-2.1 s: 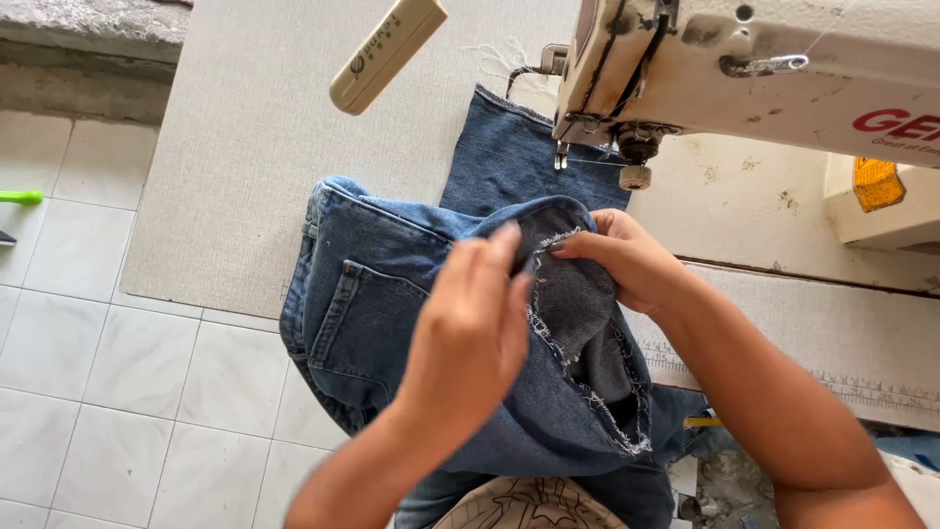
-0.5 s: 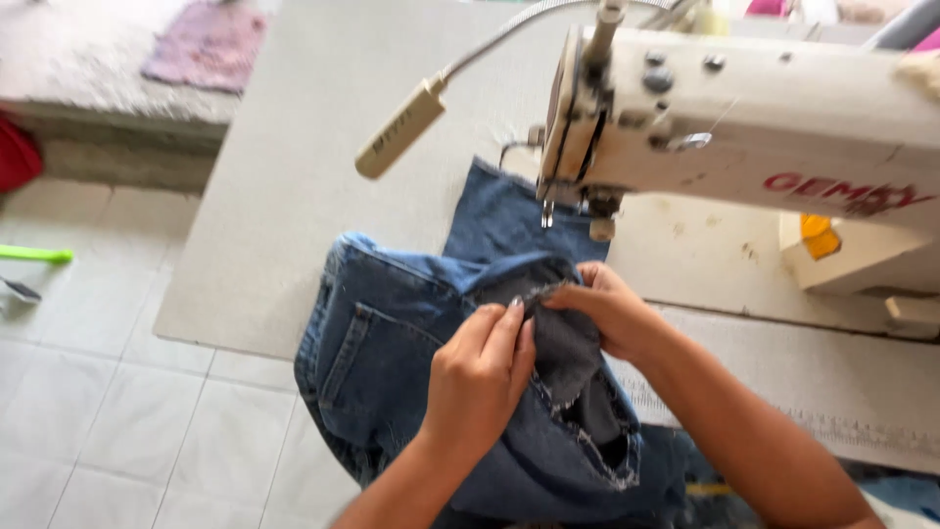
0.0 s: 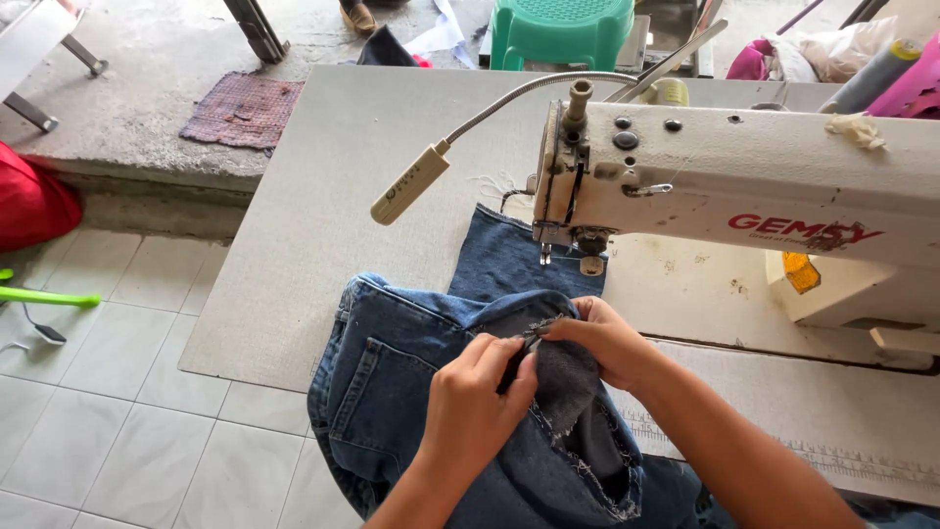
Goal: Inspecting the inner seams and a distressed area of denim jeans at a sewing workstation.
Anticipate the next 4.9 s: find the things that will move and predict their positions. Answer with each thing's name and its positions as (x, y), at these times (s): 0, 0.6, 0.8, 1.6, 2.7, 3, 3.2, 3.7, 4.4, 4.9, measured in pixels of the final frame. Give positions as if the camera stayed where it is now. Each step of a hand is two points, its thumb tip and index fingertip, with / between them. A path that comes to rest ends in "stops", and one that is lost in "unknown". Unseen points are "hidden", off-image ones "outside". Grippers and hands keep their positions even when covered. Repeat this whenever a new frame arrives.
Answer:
black thread snips: (513, 367) (504, 303) (503, 301) (504, 304) (503, 308) (503, 308) (505, 309) (506, 310) (498, 312) hidden
left hand: (530, 358)/(521, 343) (517, 329)/(530, 281) (527, 330)/(534, 279) (526, 322)/(538, 279) (527, 324)/(539, 276) (524, 324)/(539, 277) (523, 330)/(538, 285) (527, 330)/(542, 280) (522, 326)/(525, 284) (528, 379)/(526, 357)
right hand: (541, 331)/(552, 339) (547, 340)/(542, 295) (528, 360)/(548, 360) (533, 347)/(526, 348) (540, 350)/(533, 357) (540, 352)/(534, 361) (540, 358)/(534, 359) (545, 360)/(544, 372) (557, 363)/(549, 376) (559, 375)/(555, 403)

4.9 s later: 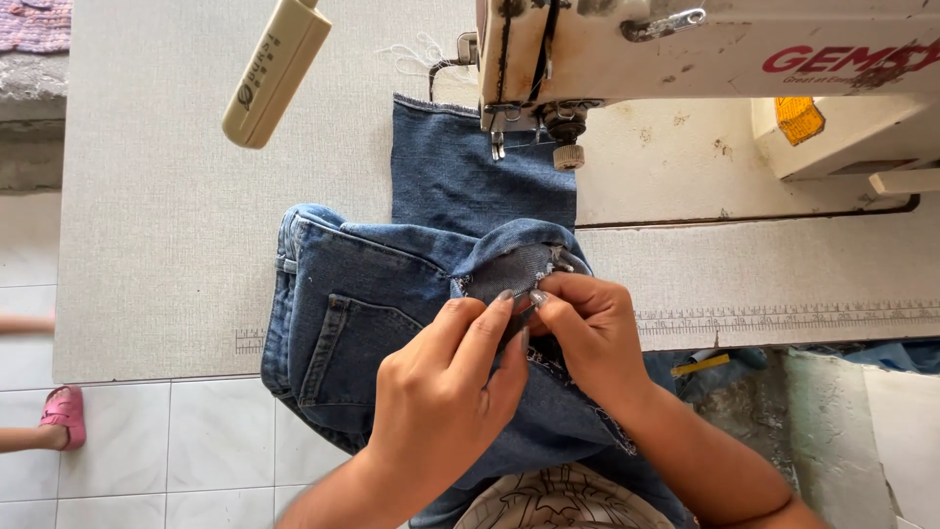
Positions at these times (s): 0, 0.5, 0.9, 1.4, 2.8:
left hand: (516, 325)/(509, 299) (511, 322)/(506, 298) (512, 317)/(509, 299) (508, 299)/(507, 299) (490, 248)/(479, 196)
right hand: (544, 299)/(544, 332) (538, 303)/(550, 340) (537, 303)/(545, 336) (531, 296)/(537, 329) (526, 279)/(522, 301)

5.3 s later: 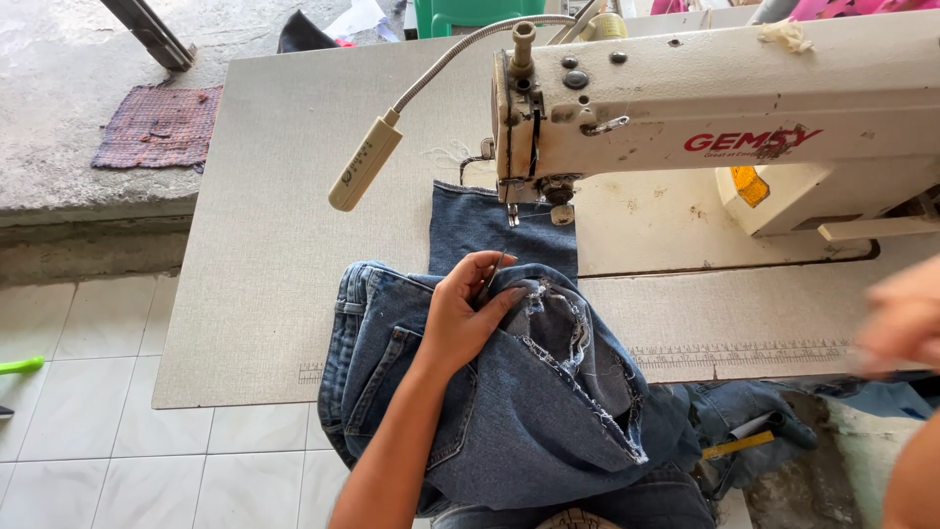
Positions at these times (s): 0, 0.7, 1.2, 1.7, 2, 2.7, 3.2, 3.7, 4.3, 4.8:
blue denim jeans: (492, 385) (485, 383) (481, 372) (474, 369) (472, 368) (476, 367) (478, 369) (479, 370) (472, 378) (484, 382)
black thread snips: (488, 282) (480, 286) (501, 304) hidden hidden hidden hidden hidden hidden hidden
left hand: (522, 292)/(512, 261) (511, 287)/(504, 249) (518, 310)/(507, 279) (529, 346)/(522, 324) (529, 342)/(524, 327) (536, 332)/(533, 325) (535, 324)/(531, 323) (539, 328)/(533, 323) (533, 327)/(525, 327) (549, 329)/(537, 335)
right hand: (843, 333)/(797, 357) (526, 302)/(530, 333) (547, 321)/(533, 345) (553, 332)/(533, 353) (551, 333)/(545, 362) (556, 330)/(556, 362) (555, 332)/(543, 355) stops

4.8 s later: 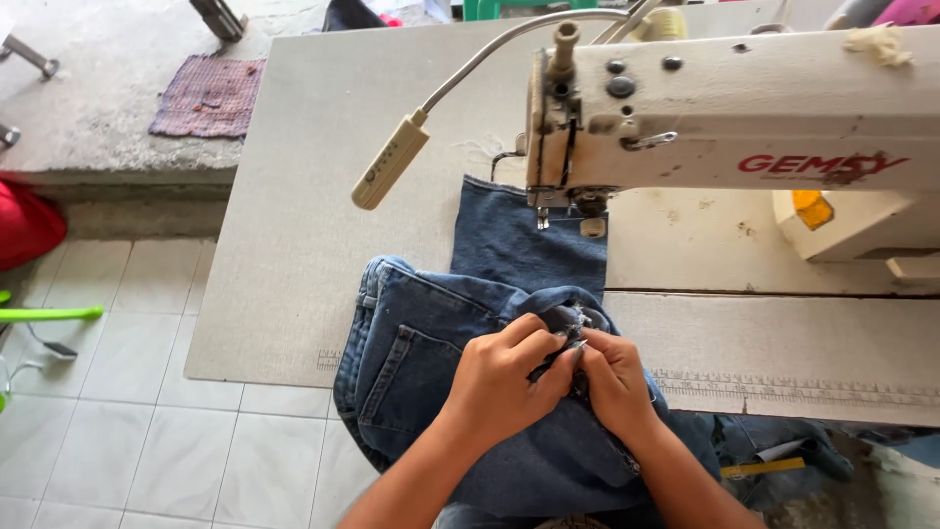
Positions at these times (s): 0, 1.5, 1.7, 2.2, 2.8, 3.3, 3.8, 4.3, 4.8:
black thread snips: hidden (542, 321) (546, 328) (530, 322) (528, 318) (526, 305) (535, 371) (542, 365) (550, 330)
left hand: (573, 350)/(559, 353) (571, 327)/(562, 306) (567, 333)/(559, 312) (532, 329)/(529, 320) (534, 322)/(531, 315) (541, 310)/(528, 299) (558, 373)/(544, 358) (568, 354)/(558, 361) (555, 336)/(555, 315)
right hand: (582, 345)/(571, 370) (585, 334)/(573, 337) (580, 337)/(568, 329) (576, 348)/(567, 348) (568, 348)/(578, 349) (563, 353)/(575, 354) (568, 367)/(576, 362) (569, 367)/(580, 374) (571, 361)/(585, 364)

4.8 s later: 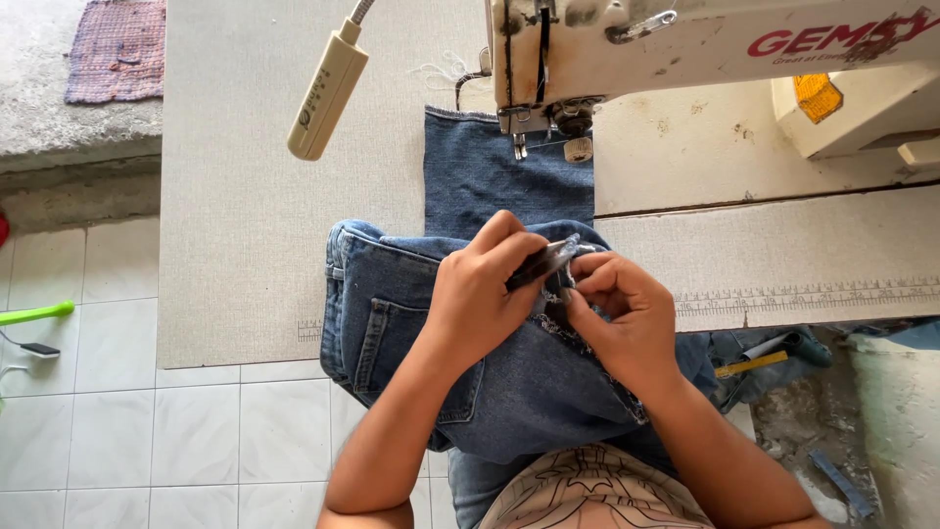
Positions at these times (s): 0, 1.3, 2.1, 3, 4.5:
black thread snips: (540, 263) (523, 253) (534, 312) (534, 250) (519, 283)
left hand: (546, 269)/(544, 246) (523, 252)/(521, 240) (557, 293)/(554, 280) (538, 255)/(533, 235) (530, 297)/(542, 253)
right hand: (566, 293)/(580, 294) (566, 292)/(577, 295) (570, 297)/(580, 300) (567, 300)/(585, 311) (569, 278)/(561, 270)

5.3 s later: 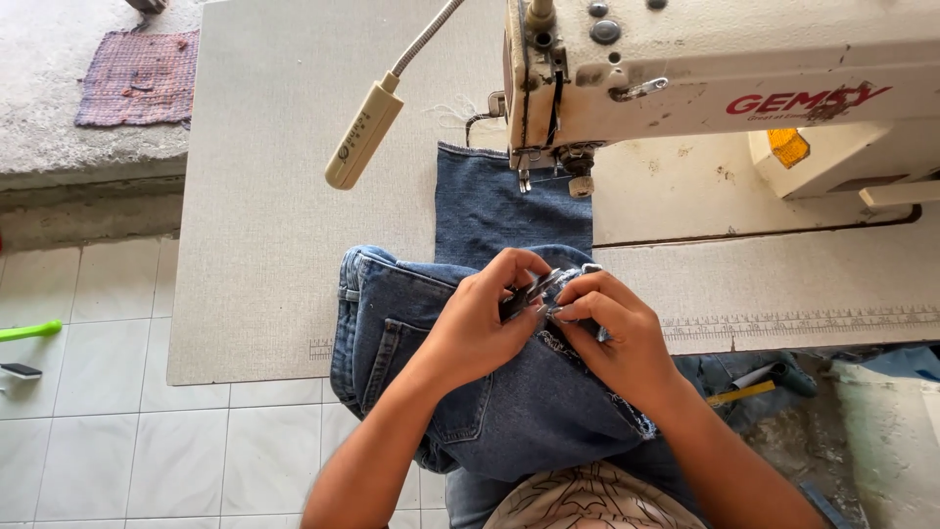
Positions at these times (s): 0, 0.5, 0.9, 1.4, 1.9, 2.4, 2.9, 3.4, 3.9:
black thread snips: (529, 295) (530, 294) (529, 295) (528, 298) (526, 300) (530, 307) (535, 314) (508, 283) (518, 295)
left hand: (532, 307)/(545, 266) (529, 313)/(542, 271) (529, 317)/(540, 273) (528, 316)/(540, 277) (533, 315)/(541, 280) (527, 333)/(568, 276) (534, 326)/(555, 290) (526, 299)/(539, 268) (528, 305)/(542, 276)
right hand: (558, 312)/(561, 316) (552, 318)/(556, 307) (568, 318)/(573, 327) (638, 361)/(634, 306) (610, 353)/(593, 374) (576, 300)/(547, 329) (567, 310)/(552, 322) (557, 301)/(544, 316) (547, 311)/(537, 332)

